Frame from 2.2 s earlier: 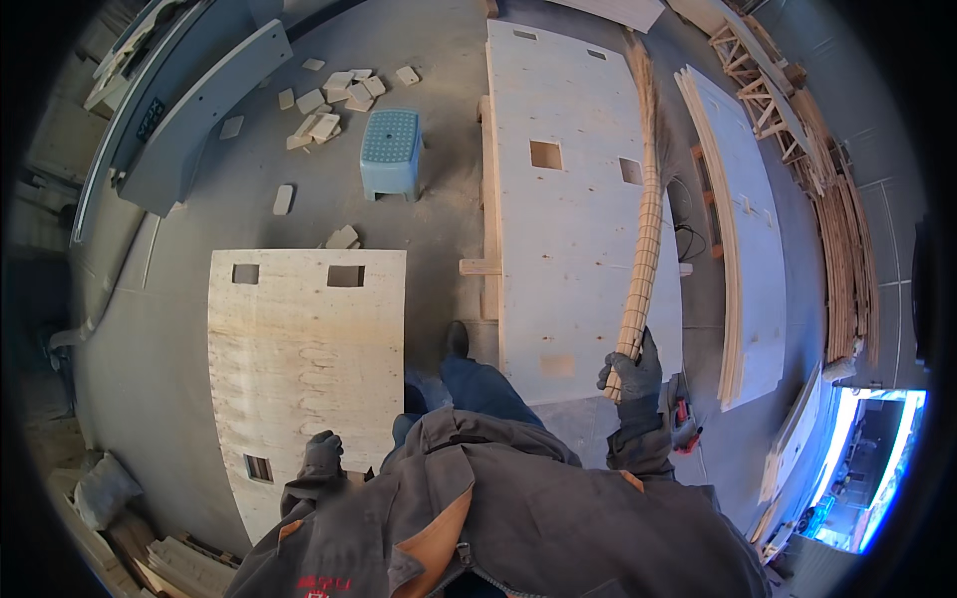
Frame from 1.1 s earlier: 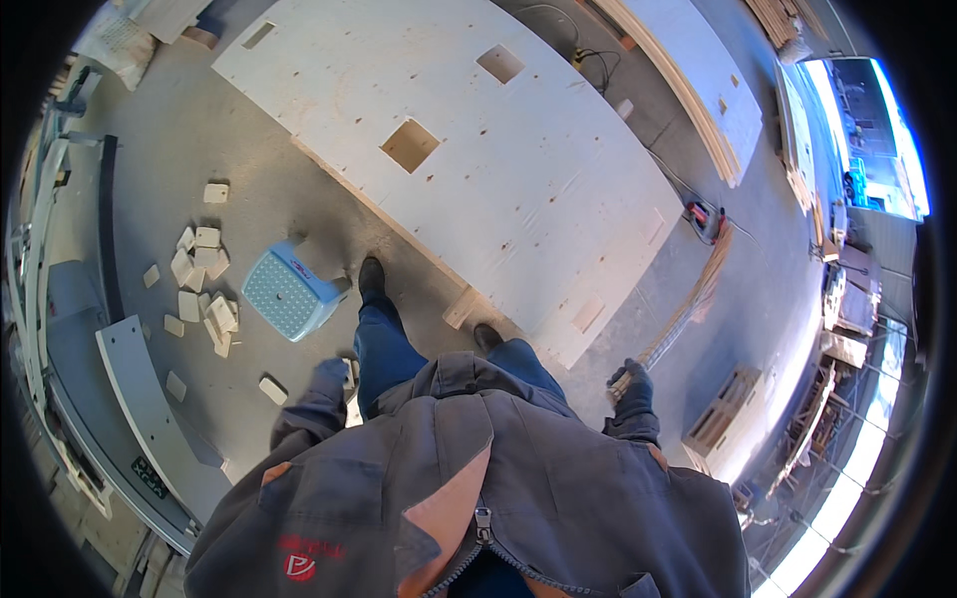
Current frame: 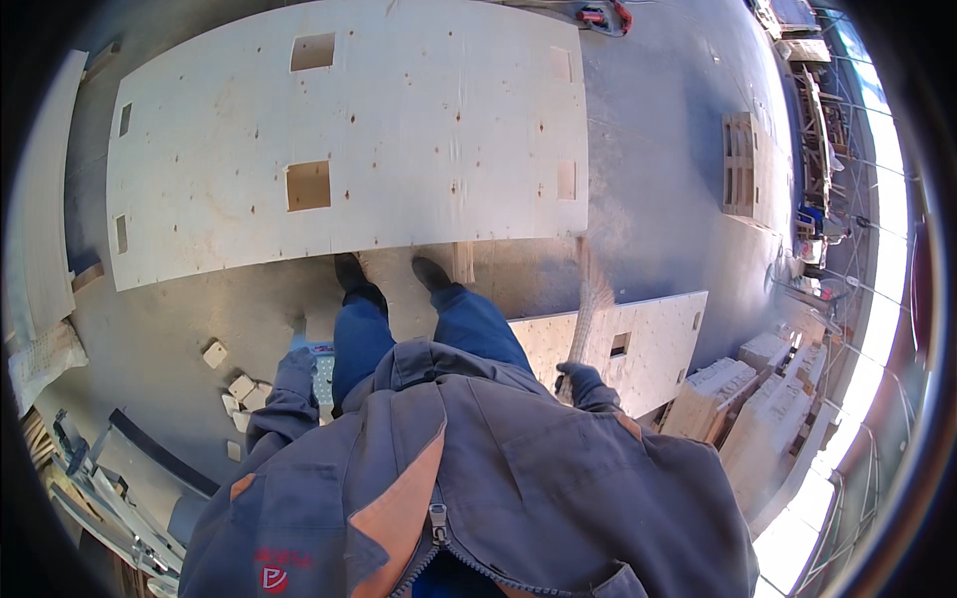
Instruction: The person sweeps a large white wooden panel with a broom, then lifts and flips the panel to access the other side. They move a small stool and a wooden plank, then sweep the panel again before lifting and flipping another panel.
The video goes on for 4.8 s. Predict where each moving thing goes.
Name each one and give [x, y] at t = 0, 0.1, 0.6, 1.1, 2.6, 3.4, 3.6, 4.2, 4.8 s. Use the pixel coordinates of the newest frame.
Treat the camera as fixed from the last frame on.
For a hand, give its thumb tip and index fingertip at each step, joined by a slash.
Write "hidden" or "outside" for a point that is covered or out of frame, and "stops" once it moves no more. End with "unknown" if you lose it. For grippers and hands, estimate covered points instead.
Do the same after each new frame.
straw broom: [585, 317] [576, 320] [538, 334] [504, 315] [466, 340] [363, 388] [370, 382] [320, 347] [351, 379]
left hand: [312, 362]/[313, 361] [296, 345]/[297, 350] [265, 390]/[265, 389] [241, 381]/[241, 369] [217, 353]/[217, 345] [158, 337]/[161, 336] [159, 333]/[164, 326] [140, 381]/[136, 377] [149, 367]/[148, 372]
right hand: [560, 365]/[560, 372] [547, 384]/[549, 390] [498, 397]/[499, 403] [470, 376]/[473, 381] [413, 427]/[425, 428] [319, 462]/[331, 464] [319, 451]/[325, 457] [297, 408]/[306, 413] [323, 461]/[330, 466]

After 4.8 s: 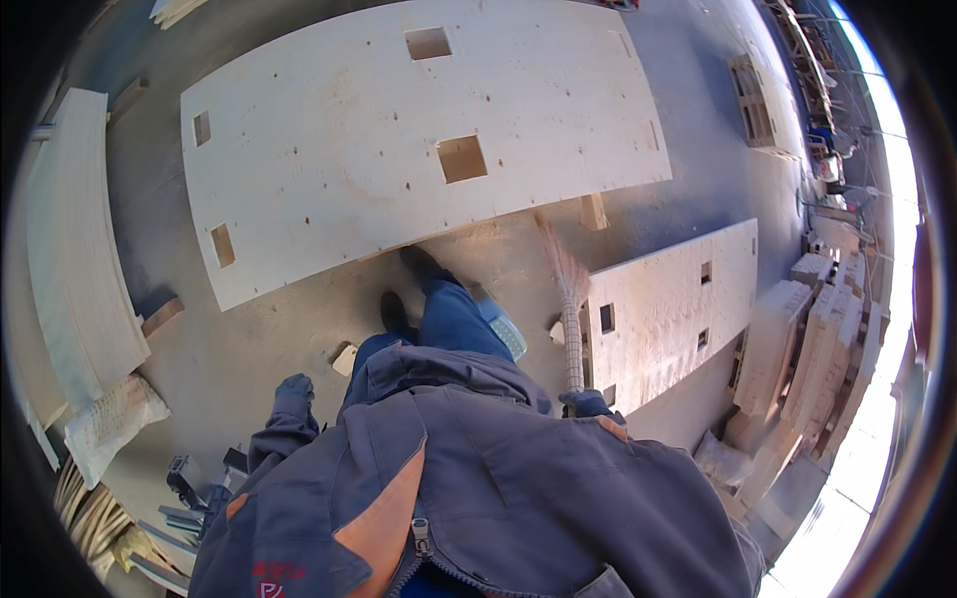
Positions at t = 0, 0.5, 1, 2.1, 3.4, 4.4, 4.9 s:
straw broom: [570, 309] [529, 293] [441, 333] [476, 354] [496, 245] [217, 418] [339, 316]
left hand: [310, 387]/[310, 393] [326, 365]/[323, 359] [275, 453]/[277, 460] [289, 440]/[291, 443] [299, 458]/[299, 460] [312, 453]/[309, 454] [315, 457]/[311, 455]
right hand: [561, 399]/[566, 402] [529, 384]/[535, 378] [467, 414]/[486, 410] [487, 438]/[497, 440] [480, 302]/[490, 296] [273, 481]/[271, 439] [401, 416]/[412, 373]

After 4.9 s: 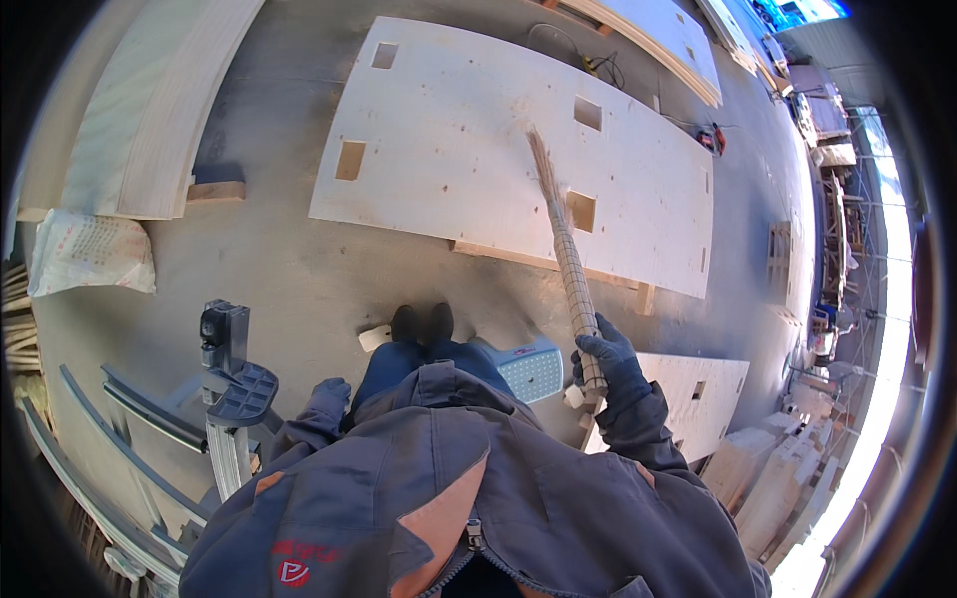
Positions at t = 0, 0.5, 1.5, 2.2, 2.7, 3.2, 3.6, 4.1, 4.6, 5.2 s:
straw broom: [564, 247] [514, 299] [626, 176] [451, 173] [622, 107] [575, 110] [457, 142] [573, 83] [530, 72] [329, 85]
left hand: [346, 397]/[344, 394] [345, 392]/[344, 392] [361, 389]/[356, 387] [382, 330]/[385, 333] [382, 385]/[381, 387] [423, 349]/[425, 352] [424, 313]/[415, 312] [420, 342]/[415, 339] [404, 342]/[407, 348] [397, 352]/[396, 358]
right hand: [582, 341]/[586, 317] [526, 387]/[533, 360] [611, 208]/[614, 207] [526, 271]/[513, 231] [614, 147]/[621, 142] [540, 148]/[557, 139] [519, 224]/[504, 197] [580, 154]/[591, 135] [491, 98]/[498, 100] [349, 146]/[352, 131]

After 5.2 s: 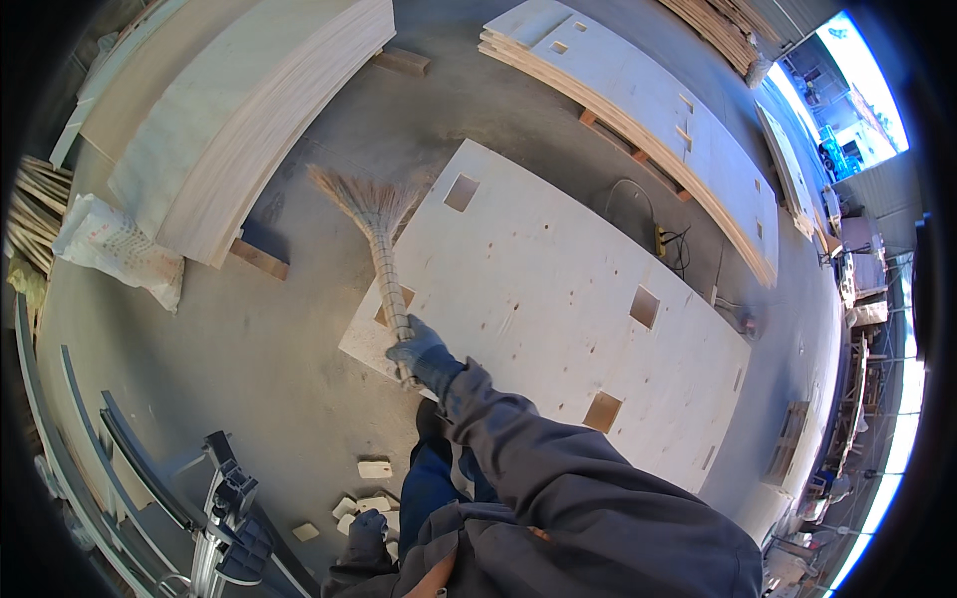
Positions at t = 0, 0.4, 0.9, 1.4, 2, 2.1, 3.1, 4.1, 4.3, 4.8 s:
straw broom: [383, 262] [547, 254] [480, 365] [483, 388] [425, 439] [415, 456] [494, 452] [362, 581] outside [446, 515]
left hand: [384, 523]/[382, 528] [396, 532]/[397, 532] [431, 559]/[430, 558] [430, 570]/[432, 566] outside outside [413, 594]/[413, 592] [412, 594]/[414, 590] outside/[414, 596] [412, 589]/[414, 586]
right hand: [387, 351]/[395, 324] [539, 338]/[562, 303] [488, 461]/[497, 421] [536, 471]/[536, 425] [437, 492]/[444, 477] [424, 511]/[431, 492] [526, 516]/[541, 470] outside outside [482, 567]/[488, 533]

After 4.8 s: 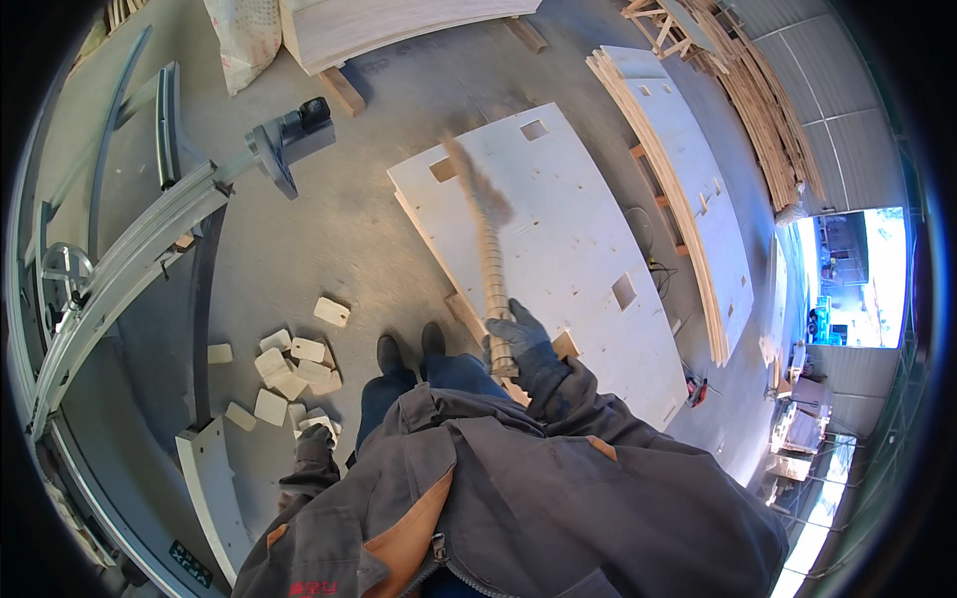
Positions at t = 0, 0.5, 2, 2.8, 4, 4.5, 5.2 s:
straw broom: [489, 247] [486, 279] [460, 269] [378, 188] outside [101, 149] [166, 133]
left hand: [324, 427]/[327, 425] [321, 412]/[322, 409] [375, 347]/[375, 350] [348, 364]/[348, 355] [338, 369]/[339, 368] [342, 394]/[339, 392] [347, 333]/[342, 338]
right hand: [492, 323]/[501, 303] [480, 351]/[486, 327] [486, 349]/[465, 316] [407, 287]/[404, 254] [307, 121]/[300, 57] [186, 235]/[182, 189] [509, 298]/[513, 283]

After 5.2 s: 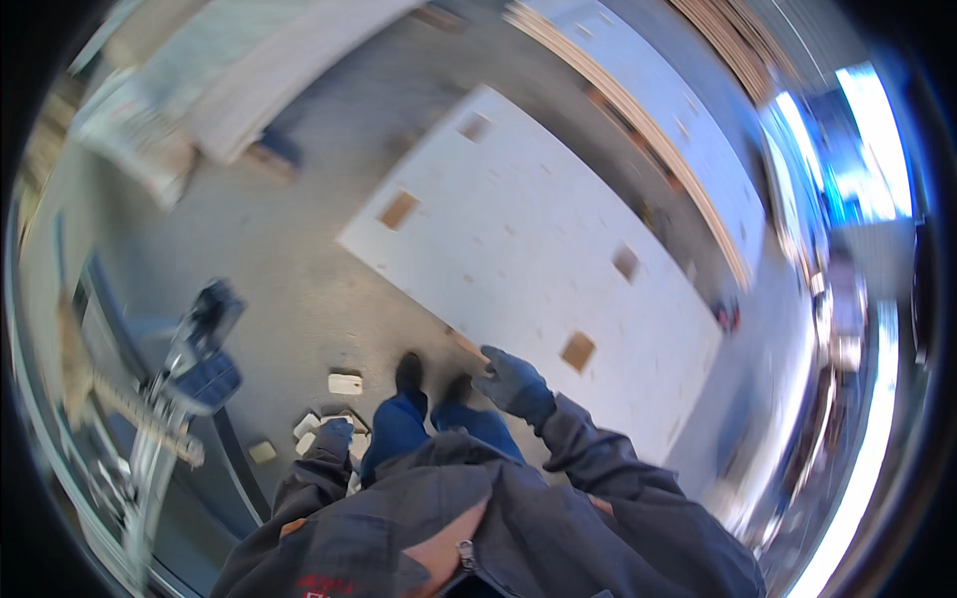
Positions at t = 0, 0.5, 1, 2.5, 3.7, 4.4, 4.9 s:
large white plywood panel with square cutouts: [583, 292] [583, 292] [583, 292] [580, 309] [590, 317] [599, 333] [608, 332]
left hand: [356, 430]/[354, 433] [388, 390]/[385, 395] [467, 390]/[463, 378] [430, 305]/[430, 313] [440, 324]/[440, 328] [447, 294]/[444, 297] [494, 250]/[486, 253]
right hand: [481, 388]/[482, 364] [523, 464]/[529, 462] [499, 502]/[498, 505] [550, 359]/[554, 366] [577, 374]/[580, 388] [594, 376]/[590, 390] [604, 362]/[597, 380]

